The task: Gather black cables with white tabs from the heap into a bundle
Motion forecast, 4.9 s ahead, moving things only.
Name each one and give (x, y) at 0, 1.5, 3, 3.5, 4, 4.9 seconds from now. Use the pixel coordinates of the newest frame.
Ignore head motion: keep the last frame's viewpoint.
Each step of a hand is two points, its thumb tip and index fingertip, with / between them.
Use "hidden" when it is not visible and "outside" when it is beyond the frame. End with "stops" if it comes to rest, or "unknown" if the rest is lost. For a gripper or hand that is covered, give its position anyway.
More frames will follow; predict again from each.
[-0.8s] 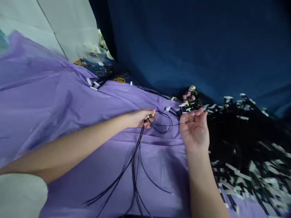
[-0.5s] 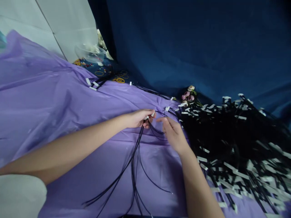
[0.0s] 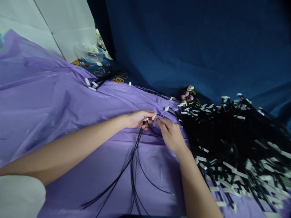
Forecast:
right hand: (161, 123)/(159, 129) (163, 123)/(163, 126) (162, 123)/(161, 123) stops

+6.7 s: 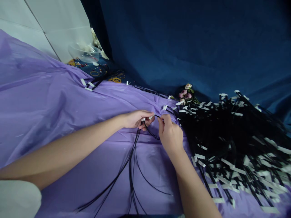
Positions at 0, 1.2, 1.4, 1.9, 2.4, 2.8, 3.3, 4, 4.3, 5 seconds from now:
right hand: (159, 120)/(161, 120) (157, 120)/(160, 122) (157, 120)/(160, 122) (157, 120)/(159, 122) (161, 119)/(162, 116) (144, 135)/(143, 136) (140, 144)/(143, 147) (146, 138)/(150, 141) (159, 121)/(159, 117) (203, 110)/(194, 111)

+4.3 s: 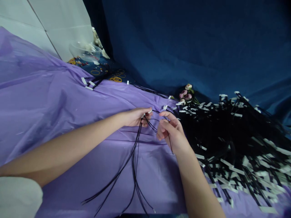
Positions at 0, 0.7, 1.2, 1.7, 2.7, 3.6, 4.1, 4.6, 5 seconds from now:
left hand: (153, 108)/(150, 116) (155, 109)/(150, 116) (152, 109)/(148, 114) (151, 111)/(147, 116) (153, 113)/(148, 119) (153, 115)/(148, 120) (153, 112)/(149, 118) stops
right hand: (160, 120)/(159, 116) (204, 110)/(194, 111) (176, 112)/(172, 109) (161, 118)/(160, 120) (160, 119)/(159, 118) (158, 120)/(156, 120) (148, 127)/(144, 127) (141, 140)/(139, 145) (156, 124)/(157, 122)

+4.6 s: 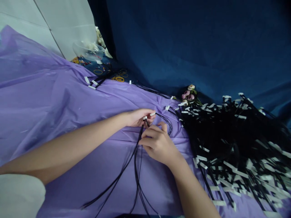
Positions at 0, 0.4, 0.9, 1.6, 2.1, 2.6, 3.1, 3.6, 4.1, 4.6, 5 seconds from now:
black cable bundle with white connectors: (143, 127) (143, 127) (143, 127) (143, 128) (143, 129) (143, 129) (142, 128) (143, 130) (142, 130) (140, 129) (134, 126)
left hand: (156, 112)/(150, 118) (156, 112)/(151, 118) (155, 113)/(150, 118) (158, 108)/(154, 118) (160, 111)/(156, 120) (160, 112)/(154, 121) (160, 113)/(154, 121) (159, 115)/(152, 122) (157, 115)/(150, 121) (155, 112)/(149, 120) (150, 108)/(146, 117)
right hand: (144, 140)/(141, 145) (159, 124)/(160, 122) (213, 113)/(207, 111) (166, 120)/(170, 127) (166, 121)/(170, 128) (167, 122)/(170, 128) (166, 120)/(165, 121) (162, 120)/(160, 119) (160, 120)/(158, 119) (158, 121)/(156, 116) (156, 123)/(154, 118)

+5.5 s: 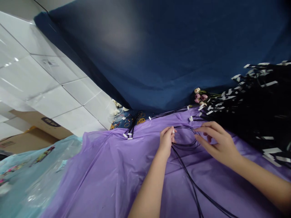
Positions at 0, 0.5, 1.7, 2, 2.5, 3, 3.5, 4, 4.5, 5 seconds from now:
black cable bundle with white connectors: (176, 148) (176, 145) (183, 147) (184, 147) (182, 148) (182, 146) (179, 146) stops
left hand: (174, 126)/(176, 132) (172, 124)/(174, 129) (174, 124)/(178, 127) (174, 123)/(178, 127) (177, 125)/(180, 129) (177, 124)/(181, 129) (174, 124)/(177, 127) stops
right hand: (198, 137)/(195, 132) (189, 155)/(184, 152) (189, 154)/(182, 152) (189, 154)/(183, 151) (189, 154)/(183, 151) (185, 161)/(182, 156) (186, 159)/(181, 152) (191, 152)/(183, 147) (188, 159)/(184, 161) (194, 155)/(190, 156)

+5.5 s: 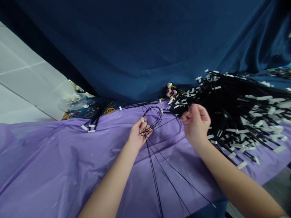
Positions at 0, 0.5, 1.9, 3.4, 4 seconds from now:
black cable bundle with white connectors: (147, 137) (147, 136) (155, 143) (152, 139) (147, 137)
left hand: (143, 118)/(145, 121) (142, 116)/(144, 120) (157, 120)/(158, 126) (151, 117)/(153, 121) (141, 119)/(143, 121)
right hand: (193, 106)/(192, 108) (187, 116)/(186, 119) (162, 127)/(162, 128) (166, 126)/(163, 122) (157, 144)/(153, 144)

